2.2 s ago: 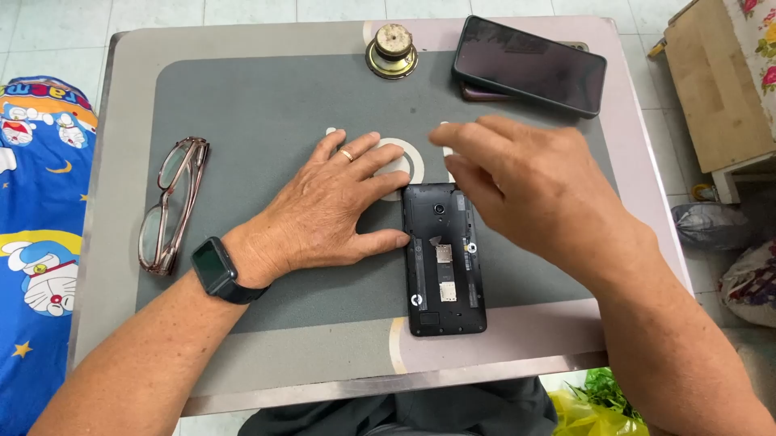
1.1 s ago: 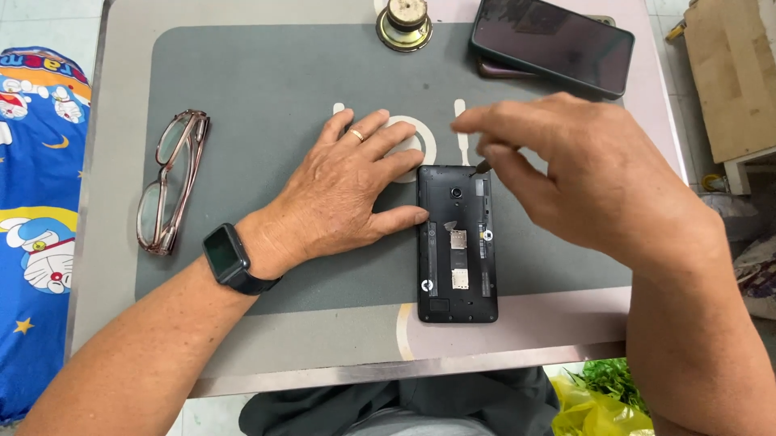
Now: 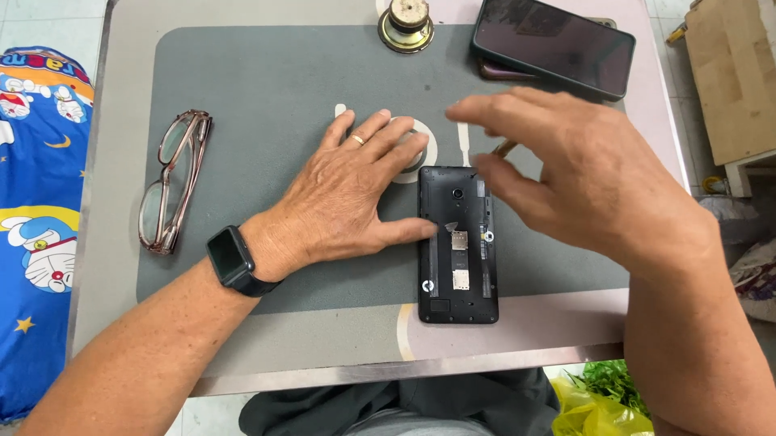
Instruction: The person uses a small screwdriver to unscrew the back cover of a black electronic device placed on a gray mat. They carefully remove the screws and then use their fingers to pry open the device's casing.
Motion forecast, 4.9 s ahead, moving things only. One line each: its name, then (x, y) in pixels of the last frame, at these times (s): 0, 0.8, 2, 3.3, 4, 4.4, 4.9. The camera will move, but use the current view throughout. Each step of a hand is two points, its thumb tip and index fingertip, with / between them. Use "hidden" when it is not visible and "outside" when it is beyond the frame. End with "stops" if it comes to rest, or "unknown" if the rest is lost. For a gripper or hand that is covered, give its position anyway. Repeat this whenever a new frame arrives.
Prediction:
small brass-colored screwdriver: (503, 149) (506, 155) (504, 160) (504, 153) (501, 160) (499, 159) (492, 169)
left hand: (432, 231)/(424, 140) (435, 243)/(428, 176) (445, 243)/(425, 137) (438, 249)/(423, 152) (437, 245)/(420, 154) stops
right hand: (484, 159)/(454, 116) (491, 153)/(478, 119) (505, 145)/(473, 130) (495, 151)/(473, 116) (506, 137)/(475, 129) (503, 153)/(454, 130) (496, 156)/(466, 146)

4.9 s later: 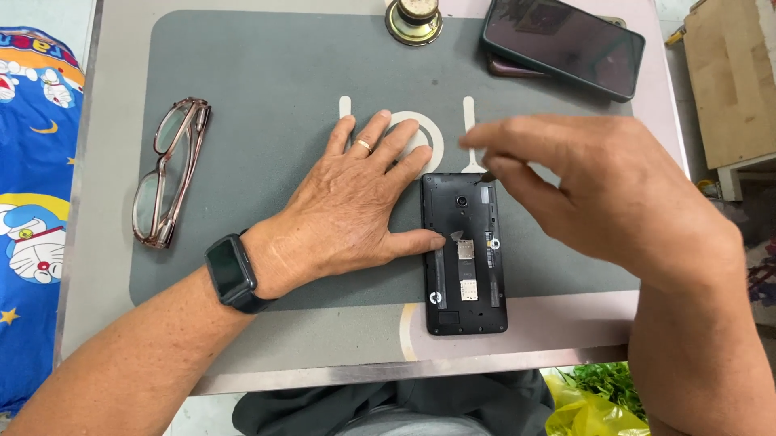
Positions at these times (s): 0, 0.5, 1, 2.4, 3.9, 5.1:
small brass-colored screwdriver: (502, 168) (512, 156) (511, 156) (465, 159) (462, 99) (456, 105)
black phone with exposed back: (463, 252) (463, 252) (463, 253) (465, 252) (463, 213) (463, 210)
left hand: (439, 242)/(427, 153) (438, 242)/(425, 152) (438, 242)/(425, 152) (439, 243)/(425, 151) (397, 164)/(392, 172) (390, 162)/(393, 138)
right hand: (506, 155)/(475, 144) (516, 154)/(480, 111) (500, 143)/(487, 115) (471, 147)/(434, 125) (447, 71)/(456, 50) (448, 85)/(426, 41)

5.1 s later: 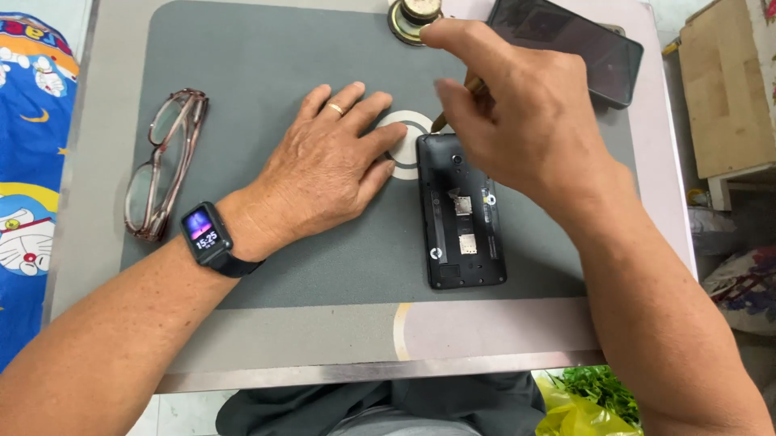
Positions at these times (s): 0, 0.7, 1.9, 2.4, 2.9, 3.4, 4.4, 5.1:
left hand: (390, 159)/(393, 136) (390, 161)/(391, 137) (392, 161)/(391, 137) (391, 159)/(390, 138) (392, 162)/(393, 137) (391, 161)/(393, 137) (387, 154)/(397, 123) (390, 112)/(394, 106)
right hand: (451, 83)/(430, 38) (437, 85)/(429, 40) (449, 94)/(416, 56) (457, 97)/(420, 33) (476, 109)/(419, 50) (446, 87)/(419, 50) (453, 70)/(440, 30) (438, 95)/(397, 34)

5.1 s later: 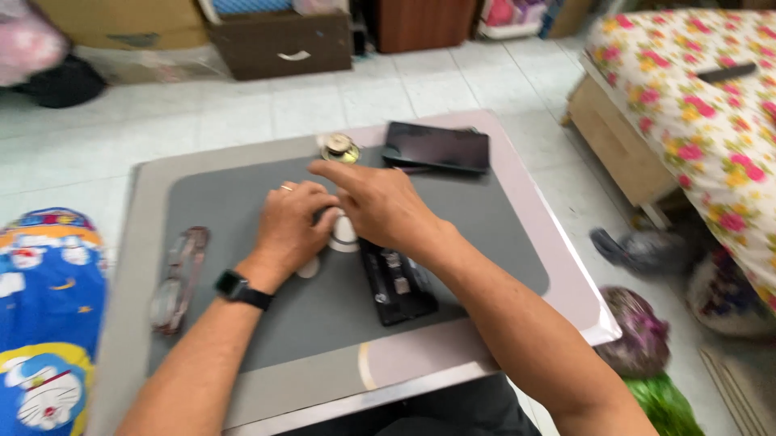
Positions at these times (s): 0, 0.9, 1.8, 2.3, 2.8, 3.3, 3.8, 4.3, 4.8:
left hand: (334, 211)/(336, 207) outside (311, 210)/(303, 177) (323, 200)/(312, 184) (323, 207)/(317, 191) (326, 213)/(324, 188) (348, 232)/(346, 199) (346, 233)/(345, 206) (350, 238)/(343, 211)
right hand: (350, 194)/(315, 169) (355, 188)/(328, 158) (342, 178)/(338, 163) (342, 188)/(313, 171) (354, 186)/(321, 163) (344, 182)/(330, 163) (358, 197)/(311, 170) (355, 184)/(328, 166) (353, 181)/(332, 165)

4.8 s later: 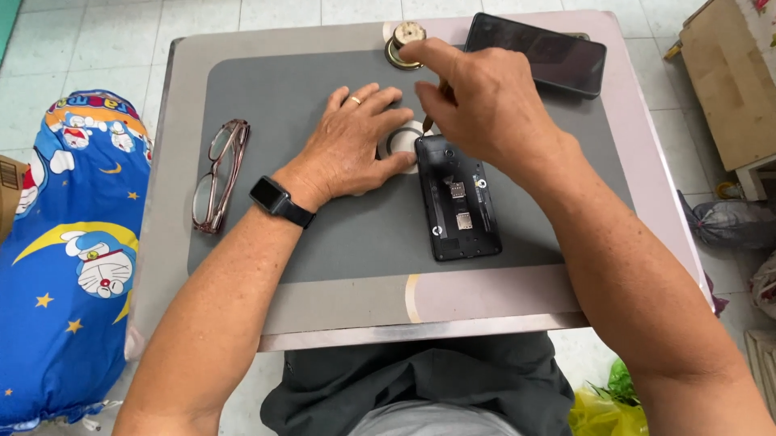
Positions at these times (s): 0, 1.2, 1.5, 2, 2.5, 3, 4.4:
small brass-colored screwdriver: (438, 103) (439, 100) (438, 98) (435, 107) (445, 94) (561, 230) (557, 252)
left hand: (412, 158)/(407, 125) (422, 169)/(415, 125) (421, 169)/(416, 120) (423, 169)/(418, 114) (420, 171)/(414, 117) (434, 172)/(423, 117) (483, 232)/(472, 146)
right hand: (433, 83)/(410, 58) (424, 92)/(399, 60) (422, 95)/(402, 53) (429, 87)/(401, 53) (429, 77)/(413, 34) (563, 194)/(574, 180) (570, 216)/(565, 222)

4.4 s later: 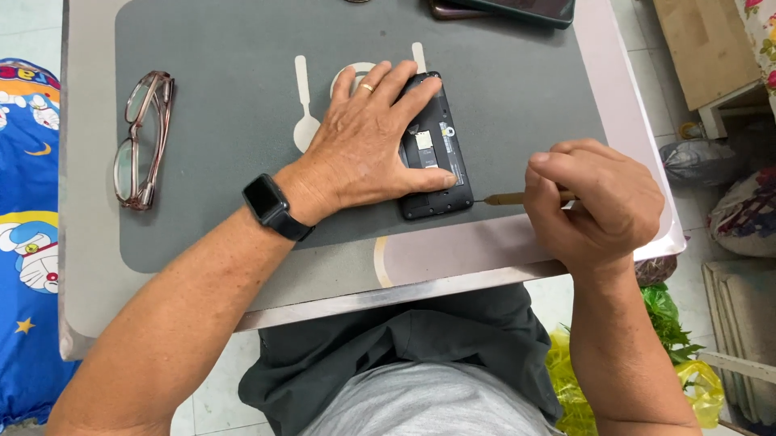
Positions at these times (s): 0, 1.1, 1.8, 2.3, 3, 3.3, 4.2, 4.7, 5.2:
small brass-colored screwdriver: (529, 197) (528, 199) (522, 200) (521, 189) (502, 192) (496, 192) (502, 185) (509, 185) (497, 188)
left hand: (451, 183)/(434, 87) (460, 180)/(456, 132) unknown
right hand: (541, 156)/(537, 163) (516, 180)/(526, 159) (520, 178)/(536, 148) (498, 167)/(509, 150) (503, 188)/(466, 160) (504, 186)/(467, 160) (492, 186)/(487, 136) (506, 170)/(490, 141) (489, 184)/(467, 157)

